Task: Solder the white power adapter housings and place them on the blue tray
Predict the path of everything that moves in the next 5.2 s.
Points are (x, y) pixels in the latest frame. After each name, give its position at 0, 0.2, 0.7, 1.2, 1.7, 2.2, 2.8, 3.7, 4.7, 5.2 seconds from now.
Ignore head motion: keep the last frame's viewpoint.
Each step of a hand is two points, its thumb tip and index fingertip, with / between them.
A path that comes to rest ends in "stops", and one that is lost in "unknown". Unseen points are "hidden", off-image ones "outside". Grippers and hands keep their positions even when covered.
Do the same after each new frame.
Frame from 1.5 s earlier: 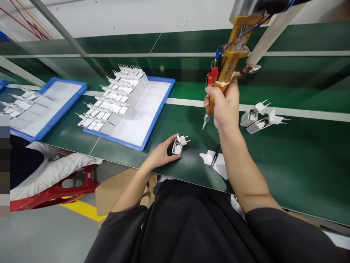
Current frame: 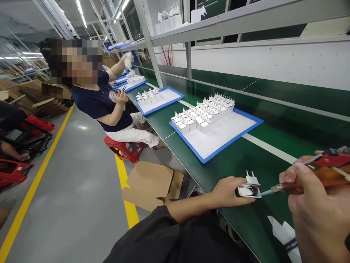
gold dispenser gun with red switch: (327, 178) (326, 178) (328, 178) (340, 177) outside outside outside outside outside outside
left hand: (258, 204)/(252, 184) (257, 204)/(251, 184) (256, 203)/(252, 183) (255, 200)/(252, 183) (255, 194)/(251, 180) (253, 194)/(249, 181) (254, 194)/(247, 181) (252, 194)/(247, 182) (269, 206)/(257, 188) (259, 196)/(252, 181)
right hand: (286, 168)/(327, 159) (286, 168)/(327, 157) (286, 167)/(321, 161) (288, 163)/(319, 161) (290, 155)/(317, 155) (284, 155)/(312, 155) (286, 158)/(306, 154) (283, 158)/(305, 157) (285, 165)/(298, 163) (303, 167)/(311, 164)

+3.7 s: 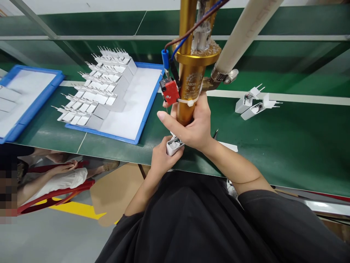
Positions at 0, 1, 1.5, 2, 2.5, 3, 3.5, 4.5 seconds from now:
gold dispenser gun with red switch: (190, 86) (187, 93) (189, 86) (207, 67) (254, 66) (321, 93) stops
white power adapter housing: (174, 146) (182, 147) (179, 140) (179, 142) (180, 143) (187, 148) (185, 150) (187, 154)
black tweezers: (215, 134) (215, 134) (215, 134) (215, 134) (215, 134) (215, 134) (216, 142) (223, 171)
left hand: (181, 148)/(175, 140) (192, 147)/(183, 140) (186, 144)/(178, 136) unknown
right hand: (161, 116)/(174, 103) (164, 123)/(172, 114) (169, 118)/(179, 108) (192, 81)/(194, 78) (237, 83)/(251, 70) (230, 140)/(225, 131) (227, 139)/(216, 135) (203, 163)/(205, 161)

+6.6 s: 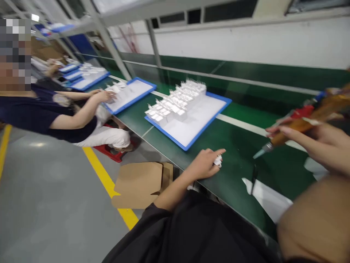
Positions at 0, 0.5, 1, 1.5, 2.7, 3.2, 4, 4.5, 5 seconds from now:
gold dispenser gun with red switch: (312, 121) (315, 111) (313, 110) (307, 114) (313, 111) (323, 131) (288, 103) (277, 109) (267, 116)
white power adapter housing: (218, 161) (210, 159) (210, 159) (198, 142) hidden hidden hidden hidden hidden
white power adapter housing: (324, 154) (324, 154) (324, 154) (324, 154) (324, 154) (271, 154) (211, 154) (212, 160) (213, 162)
left hand: (216, 167)/(224, 151) (217, 161)/(216, 155) (214, 164)/(212, 153) (201, 138)/(198, 135) unknown
right hand: (272, 132)/(264, 134) (289, 125)/(285, 124) (287, 125)/(282, 126) (283, 128)/(280, 132) (307, 130)/(325, 140) (329, 144)/outside (277, 118)/(270, 120) (251, 122)/(263, 122) (237, 131)/(253, 126)

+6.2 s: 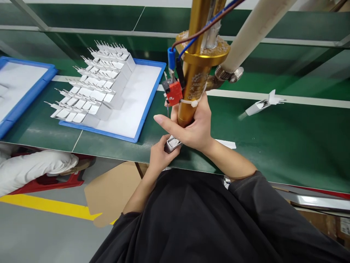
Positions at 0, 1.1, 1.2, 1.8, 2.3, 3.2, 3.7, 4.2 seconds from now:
gold dispenser gun with red switch: (194, 86) (196, 84) (198, 81) (203, 70) (202, 71) (206, 64) (204, 65) (202, 64)
white power adapter housing: (173, 143) (181, 142) (180, 139) (172, 138) (172, 136) (168, 135) (170, 138) (172, 140)
left hand: (179, 148)/(174, 140) (189, 145)/(181, 137) (186, 144)/(180, 136) (170, 147)/(168, 140) (171, 143)/(169, 139) (172, 134)/(171, 127) (172, 140)/(171, 128) (176, 145)/(173, 132)
right hand: (157, 120)/(172, 104) (164, 120)/(175, 105) (170, 117)/(178, 101) (179, 99)/(187, 83) (176, 97)/(183, 83) (181, 82)/(184, 75) (181, 81)/(183, 79) (178, 83)/(181, 78)

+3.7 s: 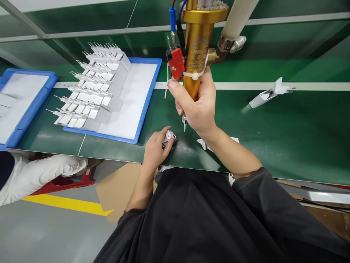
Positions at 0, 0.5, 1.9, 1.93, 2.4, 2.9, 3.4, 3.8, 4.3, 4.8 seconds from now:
gold dispenser gun with red switch: (196, 58) (194, 57) (256, 74) (253, 73) (212, 52) (186, 68) (179, 76) (178, 76) (179, 78) (180, 77)
white power adapter housing: (168, 138) (171, 139) (121, 117) stops
white power adapter housing: (262, 97) (262, 97) (223, 91) (222, 91) (165, 133) (171, 138) (169, 141) stops
right hand: (172, 78)/(175, 75) (169, 80)/(174, 74) (237, 94)/(254, 106) (236, 95)/(251, 106) (193, 82)/(201, 95) (153, 102)/(169, 86) (153, 108)/(163, 95) (157, 107)/(167, 98) (155, 109)/(162, 96) (150, 114)/(167, 97)

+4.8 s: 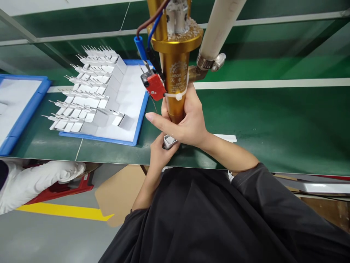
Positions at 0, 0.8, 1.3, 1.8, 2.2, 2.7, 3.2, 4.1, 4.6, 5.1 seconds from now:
gold dispenser gun with red switch: (176, 79) (174, 86) (190, 65) (264, 88) stops
white power adapter housing: (170, 142) (178, 140) (177, 136) (178, 136) (182, 146) (185, 143) (188, 145) (191, 147) stops
black tweezers: (203, 135) (203, 135) (203, 135) (203, 135) (204, 135) (229, 146) (214, 169) (224, 154) (221, 155) (219, 153)
left hand: (179, 142)/(173, 135) (190, 138)/(179, 132) (183, 139)/(177, 130) (184, 141)/(179, 132) (187, 147)/(185, 137) (192, 150)/(189, 136) (195, 150)/(191, 136) (196, 153)/(194, 140) stops
right hand: (148, 116)/(164, 99) (156, 114)/(162, 101) (177, 89)/(184, 77) (251, 117)/(300, 91) (210, 136)/(202, 132) (216, 146)/(218, 142) (200, 159)/(202, 161) (212, 158)/(214, 155) (208, 154)/(211, 153) (212, 156)/(214, 154)

